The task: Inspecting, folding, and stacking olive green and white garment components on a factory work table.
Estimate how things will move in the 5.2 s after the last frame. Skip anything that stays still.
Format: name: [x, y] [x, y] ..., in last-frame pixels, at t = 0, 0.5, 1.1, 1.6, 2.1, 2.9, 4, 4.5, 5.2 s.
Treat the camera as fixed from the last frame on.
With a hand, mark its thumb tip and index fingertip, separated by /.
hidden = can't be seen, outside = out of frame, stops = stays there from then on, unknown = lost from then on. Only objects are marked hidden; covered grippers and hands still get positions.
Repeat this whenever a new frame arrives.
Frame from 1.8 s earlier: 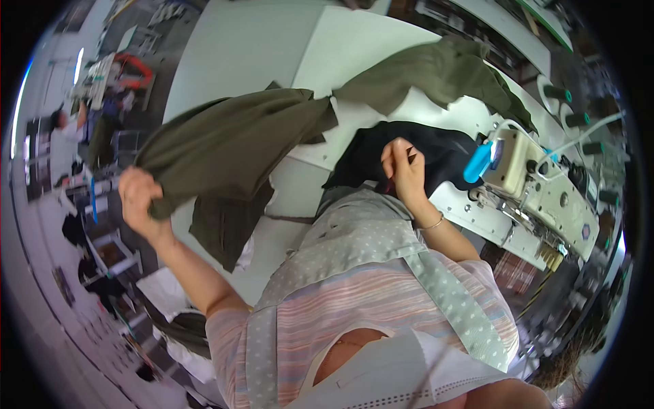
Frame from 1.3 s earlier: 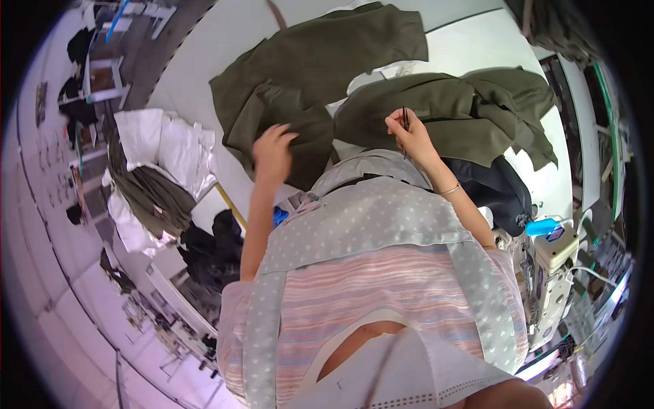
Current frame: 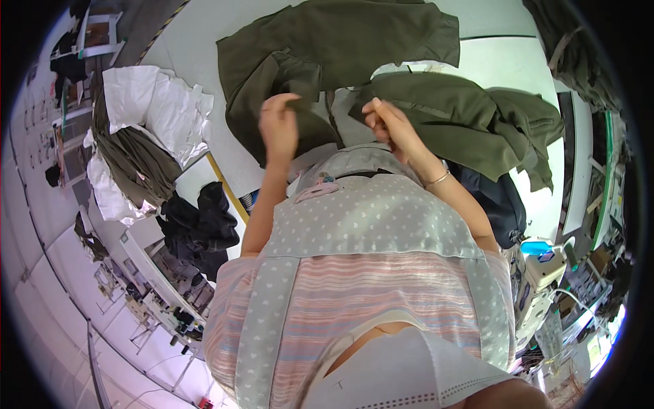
thread snips: [382, 125] [239, 32] [287, 41] [251, 51] outside [415, 57] hidden hidden [475, 174]
olive garment panel: [276, 112] [115, 116] [125, 89] [131, 101] outside [320, 52] [345, 31] [364, 28] [350, 30]
olive garment panel: [434, 115] [434, 115] [434, 115] [434, 115] [434, 115] [434, 115] [434, 115] [434, 115] [472, 137]
right hand: [367, 103]/[363, 106] [238, 71]/[211, 38] [276, 62]/[266, 20] [243, 74]/[240, 69] unknown

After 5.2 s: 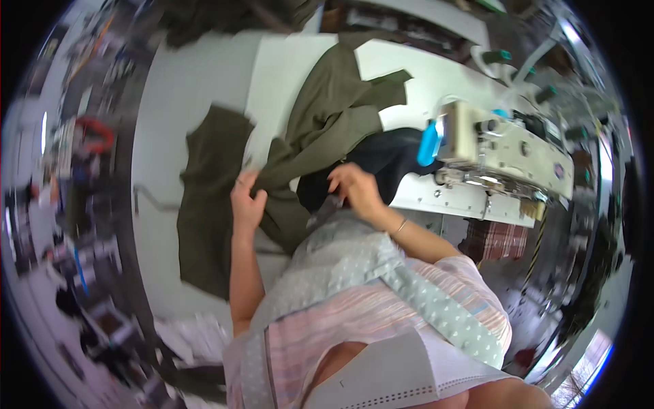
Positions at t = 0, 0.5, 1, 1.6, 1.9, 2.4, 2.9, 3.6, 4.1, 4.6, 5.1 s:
thread snips: [338, 187] [298, 237] [263, 281] [250, 263] [214, 259] [168, 121] [198, 54] [214, 122] [248, 148] [291, 182] [329, 169]
olive garment panel: [286, 194] [243, 291] [234, 293] [233, 292] [213, 294] [174, 267] [154, 301] [215, 225] [205, 223] [211, 229] [211, 229]
olive garment panel: hidden [264, 198] [260, 231] [260, 231] [260, 231] [260, 231] [260, 231] [260, 231] [260, 231] [269, 219] [266, 289]
olive garment panel: hidden [320, 92] [320, 92] [320, 92] [320, 92] [320, 92] [320, 92] [320, 92] [320, 92] [320, 92] [285, 150]
left hand: [258, 189]/[255, 173] [213, 320]/[218, 314] [235, 313]/[234, 310] [233, 310]/[232, 305] [221, 311]/[202, 288] [152, 303]/[142, 299] [180, 374]/[175, 373] [203, 285]/[203, 288] [235, 247]/[214, 242] [273, 222]/[255, 208] [245, 320]/[248, 315]
right hand: [342, 178]/[332, 176] [292, 182]/[283, 186] [251, 276]/[261, 288] [242, 262]/[250, 270] [212, 279]/[221, 272] [180, 151]/[171, 138] [197, 75]/[192, 72] [212, 126]/[207, 124] [241, 190]/[225, 200] [296, 193]/[279, 184] [313, 173]/[314, 175]

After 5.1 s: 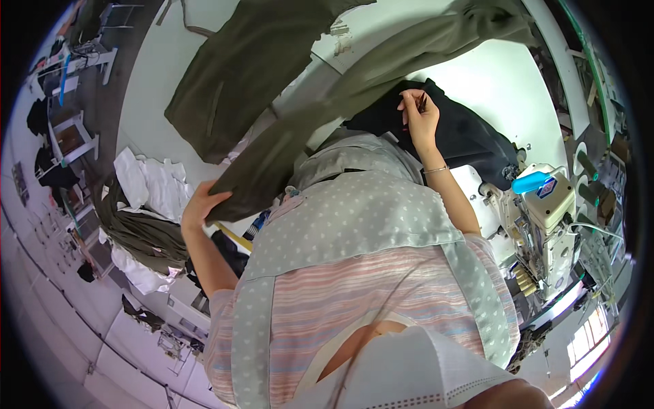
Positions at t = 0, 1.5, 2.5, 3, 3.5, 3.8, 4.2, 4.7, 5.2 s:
thread snips: [421, 103] [292, 161] [229, 93] [235, 88] [295, 34] [327, 12] [342, 36] [387, 66] [434, 108]
olive garment panel: [266, 169] [268, 187] [227, 137] [172, 95] [166, 52] [237, 51] [275, 63] [277, 71] [255, 67]
olive garment panel: [409, 56] [289, 88] [289, 88] [289, 88] [289, 88] [289, 88] [289, 88] [289, 88] [373, 71]
left hand: [226, 194]/[231, 188] [268, 161]/[278, 139] [179, 133]/[163, 110] unknown
right hand: [404, 93]/[402, 95] [281, 150]/[286, 163] [219, 133]/[209, 110] [221, 119]/[218, 105] unknown

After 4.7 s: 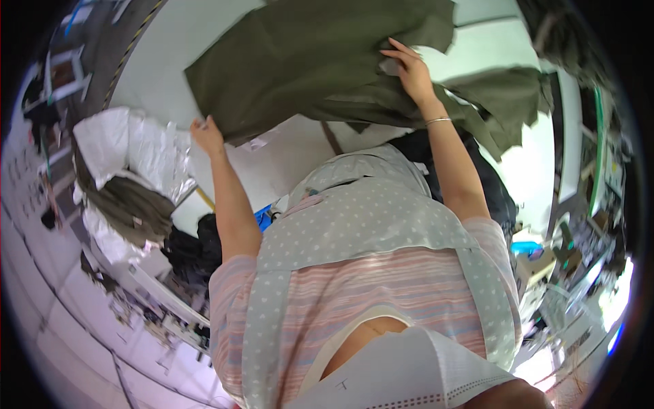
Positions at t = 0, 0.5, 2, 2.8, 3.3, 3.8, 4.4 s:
thread snips: [441, 107] [468, 160] [368, 154] outside [553, 68] hidden hidden
olive garment panel: [317, 61] [294, 49] [294, 49] [294, 49] [294, 49] hidden hidden
olive garment panel: [378, 110] [437, 113] [328, 185] [241, 192] [215, 139] [291, 49] [313, 50]
left hand: [208, 117]/[195, 119] [441, 87]/[434, 77] [340, 156]/[344, 138] [87, 136]/[73, 119] [132, 209]/[108, 200] [195, 86]/[189, 80] [205, 83]/[201, 83]
right hand: [403, 62]/[387, 49] [479, 154]/[463, 153] [360, 149]/[357, 156] [414, 27]/[425, 1] [530, 47]/[531, 28] outside [425, 17]/[433, 9]

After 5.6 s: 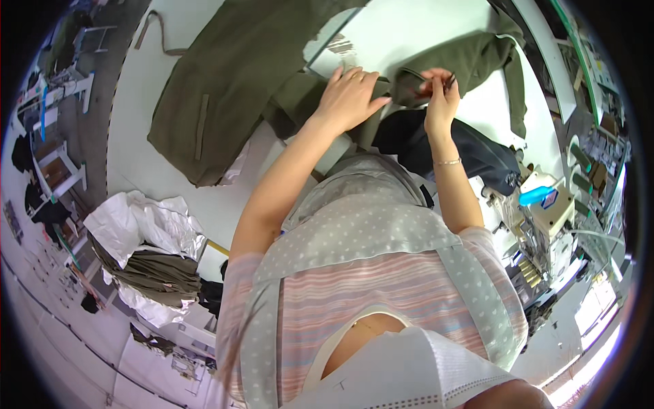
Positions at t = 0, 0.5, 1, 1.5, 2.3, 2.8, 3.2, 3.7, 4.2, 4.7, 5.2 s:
thread snips: [449, 83] [450, 137] [330, 174] [328, 169] [284, 120] [251, 84] [242, 37] outside [374, 29] [415, 89] [463, 131]
olive garment panel: [327, 107] [308, 182] [287, 233] [292, 227] [221, 139] [138, 123] [120, 116] [176, 60] [236, 75] [238, 62] [238, 62]
olive garment panel: [465, 61] [486, 83] [331, 127] [331, 127] [331, 127] [331, 127] [331, 127] [331, 127] [331, 127] [338, 124] [380, 88]
olive garment panel: hidden hidden [470, 76] [470, 76] [470, 76] [470, 76] [470, 76] [470, 76] [470, 76] [470, 76] [396, 75]
left hand: [384, 100]/[373, 74] [227, 250]/[225, 245] [312, 174]/[306, 168] [324, 181]/[320, 163] [21, 182]/[24, 140] unknown
right hand: [435, 74]/[429, 71] [441, 121]/[432, 123] [327, 164]/[325, 182] [323, 164]/[332, 176] [186, 71]/[150, 24] [241, 117]/[220, 69] [229, 48]/[229, 46] outside [315, 37]/[297, 33] [405, 79]/[398, 71] [455, 116]/[450, 109]

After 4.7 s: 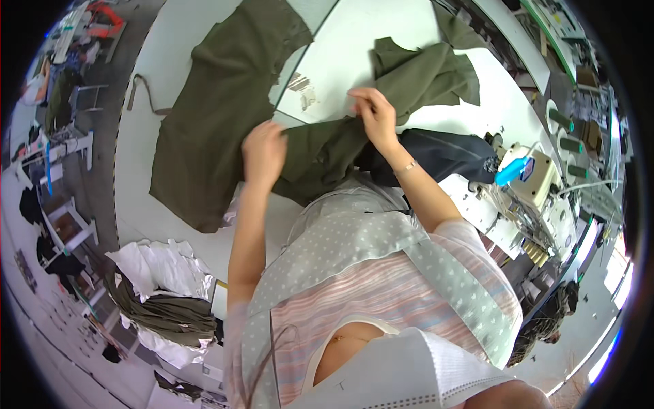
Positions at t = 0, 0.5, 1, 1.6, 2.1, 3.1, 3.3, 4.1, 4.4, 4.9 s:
thread snips: [370, 106] [425, 132] [332, 111] [309, 170] [293, 170] [210, 169] [245, 181] outside outside outside
olive garment panel: [317, 155] [339, 114] [241, 209] [293, 201] [285, 200] [231, 217] [208, 252] [229, 131] [266, 162] [226, 118]
olive garment panel: [421, 80] [350, 99] [259, 137] [255, 151] stops
left hand: [279, 145]/[278, 135] [287, 162]/[287, 173] [236, 227]/[230, 231] [303, 186]/[290, 178] [303, 189]/[289, 178] [185, 241]/[176, 226] [140, 338]/[121, 315] [174, 264]/[169, 266] [186, 295]/[174, 299] [147, 200]/[148, 202]
right hand: [359, 99]/[351, 94] [413, 120]/[407, 115] [326, 108]/[317, 106] [306, 163]/[316, 176] [300, 170]/[305, 178] [242, 246]/[180, 191] [262, 230]/[247, 203] outside outside outside

